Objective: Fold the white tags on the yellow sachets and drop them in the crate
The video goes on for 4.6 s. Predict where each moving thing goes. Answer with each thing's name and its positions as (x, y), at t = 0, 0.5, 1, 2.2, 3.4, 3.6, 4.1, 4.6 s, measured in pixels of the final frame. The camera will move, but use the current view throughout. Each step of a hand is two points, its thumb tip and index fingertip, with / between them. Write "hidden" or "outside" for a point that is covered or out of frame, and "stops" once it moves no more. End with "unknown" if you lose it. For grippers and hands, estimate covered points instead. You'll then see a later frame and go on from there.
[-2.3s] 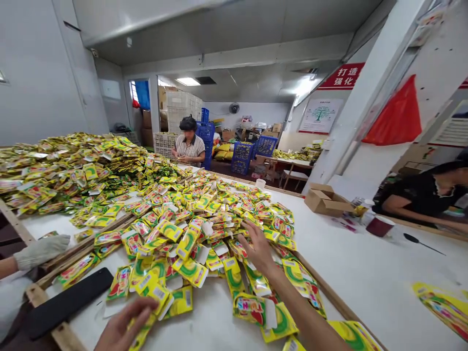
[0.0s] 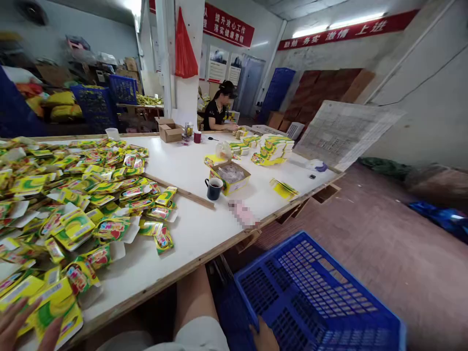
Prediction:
blue plastic crate: (314, 297) (256, 251) stops
yellow sachet with white tag: (164, 240) (164, 240) (164, 240) (152, 272) (149, 270) (150, 269) hidden hidden

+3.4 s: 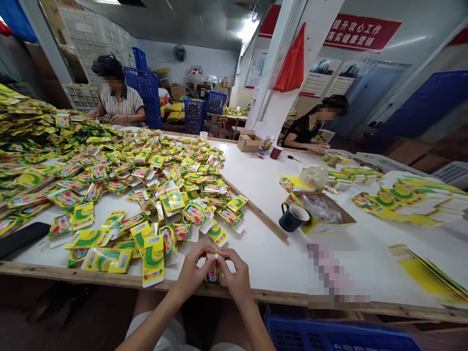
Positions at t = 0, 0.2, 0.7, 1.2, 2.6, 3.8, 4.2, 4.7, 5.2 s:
yellow sachet with white tag: (167, 240) (167, 240) (167, 240) (167, 242) (198, 266) hidden hidden hidden hidden
yellow sachet with white tag: (181, 232) (181, 232) (181, 232) (181, 232) (181, 232) (203, 222) (209, 263) (206, 267) (208, 267)
left hand: (214, 256)/(216, 254) (214, 252)/(216, 251) (175, 271)/(191, 255) (159, 259)/(177, 250) (197, 250)/(199, 251) (207, 233)/(210, 214) (205, 259)/(205, 246) (202, 250)/(204, 242) (208, 246)/(210, 246)

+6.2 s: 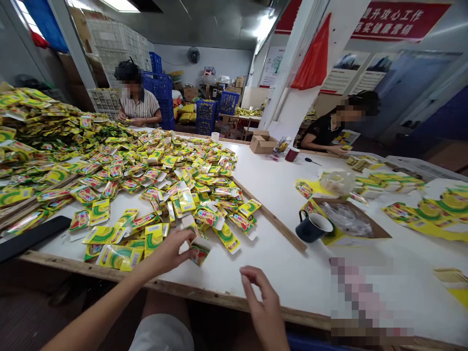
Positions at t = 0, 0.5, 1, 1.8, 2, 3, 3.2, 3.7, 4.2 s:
yellow sachet with white tag: (199, 251) (224, 265) (227, 269) (223, 280) (223, 277) hidden hidden hidden hidden
yellow sachet with white tag: hidden (208, 260) (202, 258) (192, 259) (192, 259) (200, 260) (216, 266) (222, 270) (221, 274)
left hand: (195, 251)/(197, 246) (211, 268)/(215, 247) (207, 267)/(209, 248) (224, 261)/(226, 260) (224, 260)/(226, 258) (195, 272)/(196, 252) (200, 274)/(216, 259) (214, 264)/(216, 252) (221, 270)/(213, 253)
right hand: (244, 277)/(241, 273) (232, 261)/(235, 251) (239, 265)/(244, 254) (230, 263)/(227, 259) (232, 260)/(229, 260) (296, 291)/(295, 287) (230, 271)/(228, 257) (224, 274)/(226, 268) (225, 270)/(232, 257)

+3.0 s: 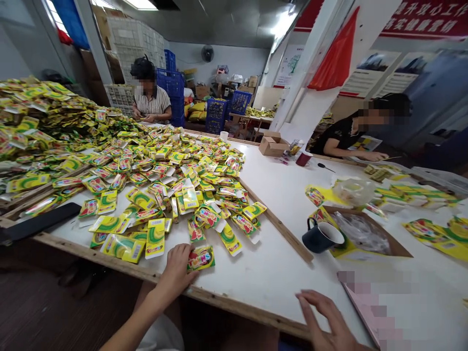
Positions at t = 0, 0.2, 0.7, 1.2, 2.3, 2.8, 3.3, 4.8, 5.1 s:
yellow sachet with white tag: (200, 258) (215, 266) (221, 271) (220, 274) (216, 277) (217, 277) (220, 275) hidden hidden
yellow sachet with white tag: (208, 216) (208, 216) (208, 216) (208, 216) (208, 216) (208, 216) (208, 216) (220, 224) (219, 267)
left hand: (194, 269)/(197, 249) (199, 272)/(216, 258) (214, 264)/(216, 252) (220, 271)/(214, 253) (219, 256)/(221, 257) (220, 257)/(222, 257) (220, 270)/(218, 250) (224, 240)/(224, 215) (223, 268)/(215, 247)
right hand: (299, 302)/(298, 298) (230, 273)/(229, 258) (223, 275)/(226, 269) (224, 271)/(233, 259) (224, 257)/(223, 256) (225, 256)/(222, 256) (224, 268)/(227, 256) (255, 291)/(257, 282) (231, 264)/(234, 257)

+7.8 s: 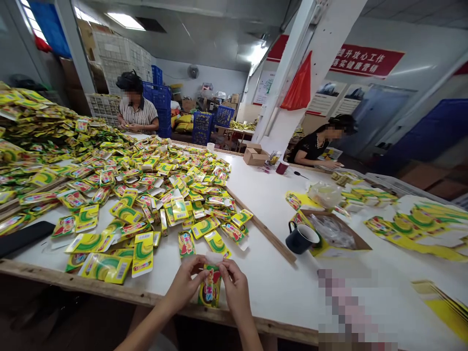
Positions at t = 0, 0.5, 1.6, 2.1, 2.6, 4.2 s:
yellow sachet with white tag: (186, 244) (186, 244) (185, 242) (207, 281) (207, 285) hidden
yellow sachet with white tag: (143, 253) (143, 253) (143, 253) (143, 253) (143, 253) (165, 257)
left hand: (210, 270)/(211, 264) (208, 270)/(210, 269) (180, 254)/(196, 248) (208, 274)/(203, 260) (209, 268)/(212, 260) (160, 267)/(176, 248)

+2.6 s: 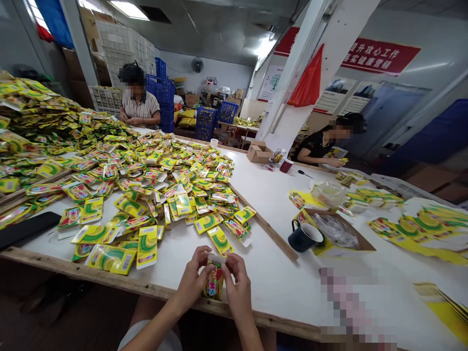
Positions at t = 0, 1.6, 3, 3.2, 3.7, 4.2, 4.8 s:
yellow sachet with white tag: (147, 246) (169, 251) (197, 276) (197, 275) (250, 300) hidden hidden
yellow sachet with white tag: (110, 258) (110, 258) (110, 258) (110, 258) (110, 258) (112, 259) (200, 267)
left hand: (213, 263)/(216, 255) (165, 261)/(180, 242) (201, 257)/(201, 254) (200, 255)/(201, 255) (180, 244)/(183, 234) (106, 260)/(123, 250) (192, 262)/(192, 245)

